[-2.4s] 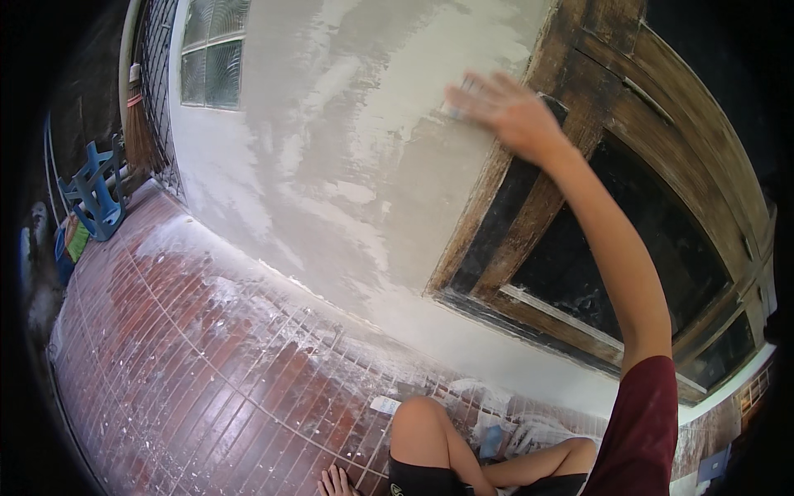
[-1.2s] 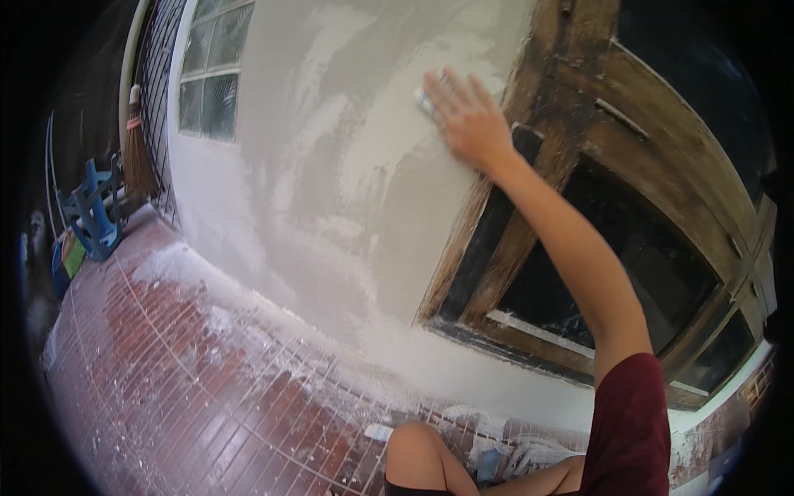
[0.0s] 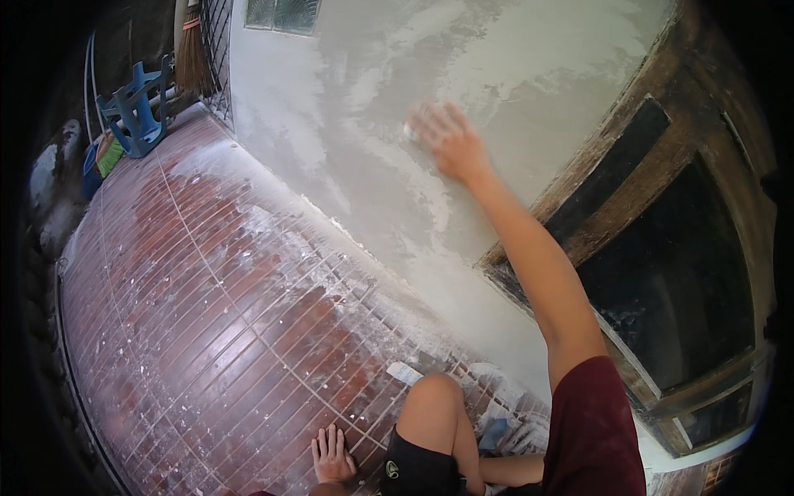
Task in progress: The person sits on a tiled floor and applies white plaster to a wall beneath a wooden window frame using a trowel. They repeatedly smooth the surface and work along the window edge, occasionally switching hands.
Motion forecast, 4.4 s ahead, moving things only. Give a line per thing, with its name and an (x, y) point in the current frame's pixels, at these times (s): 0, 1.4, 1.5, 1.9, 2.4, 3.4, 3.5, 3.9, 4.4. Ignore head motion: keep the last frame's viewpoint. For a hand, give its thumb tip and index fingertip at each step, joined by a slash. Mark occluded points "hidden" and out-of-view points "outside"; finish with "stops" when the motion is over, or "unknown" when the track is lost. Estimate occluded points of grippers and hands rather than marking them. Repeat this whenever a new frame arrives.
small white-blue sandpaper piece: (413, 130) (408, 166) (403, 113) (399, 246) (375, 136) (427, 239) (432, 177) (409, 254) (372, 196)
right hand: (439, 142)/(409, 123) (437, 173)/(407, 153) (428, 136)/(405, 108) (414, 255)/(392, 243) (391, 152)/(377, 134) (441, 247)/(420, 241) (457, 191)/(429, 175) (425, 265)/(408, 259) (384, 210)/(372, 194)

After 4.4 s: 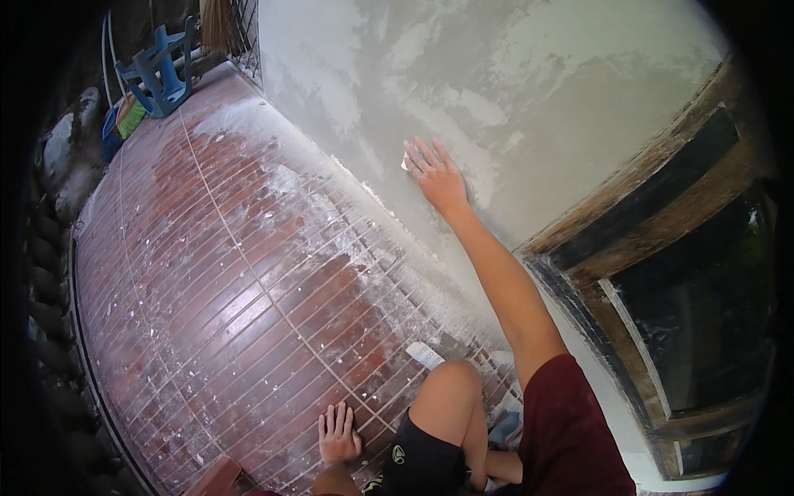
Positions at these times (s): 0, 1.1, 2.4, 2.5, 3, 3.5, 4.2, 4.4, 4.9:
small white-blue sandpaper piece: (408, 162) hidden hidden hidden (624, 448) hidden hidden hidden (601, 438)
left hand: (354, 432)/(349, 410) (342, 431)/(334, 405) (591, 478)/(604, 475) (602, 456)/(617, 456) (620, 444)/(630, 449) (623, 442)/(631, 449) (612, 443)/(624, 449) (619, 447)/(631, 453) (597, 431)/(606, 439)
right hand: (420, 179)/(409, 160) (491, 385)/(483, 376) outside outside outside stops

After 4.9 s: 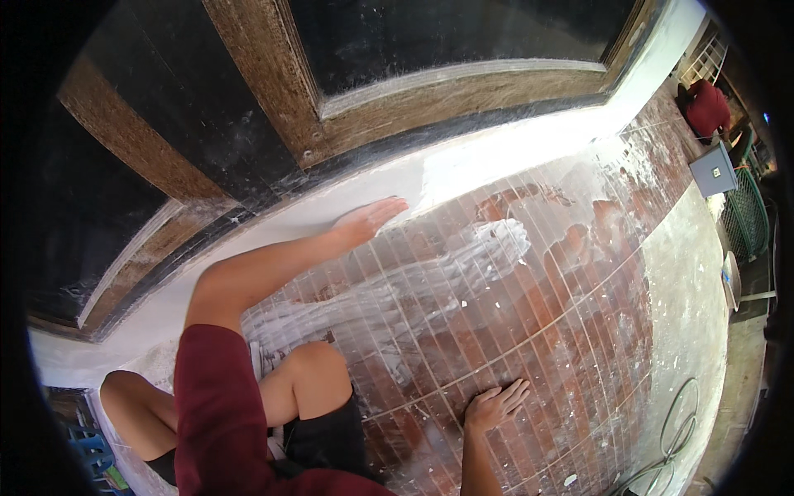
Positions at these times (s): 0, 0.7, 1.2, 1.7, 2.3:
small white-blue sandpaper piece: (392, 216) hidden hidden hidden (407, 209)
left hand: (370, 221)/(400, 206) (354, 238)/(381, 220) (416, 220)/(438, 203) (364, 238)/(388, 221) (379, 224)/(400, 211)

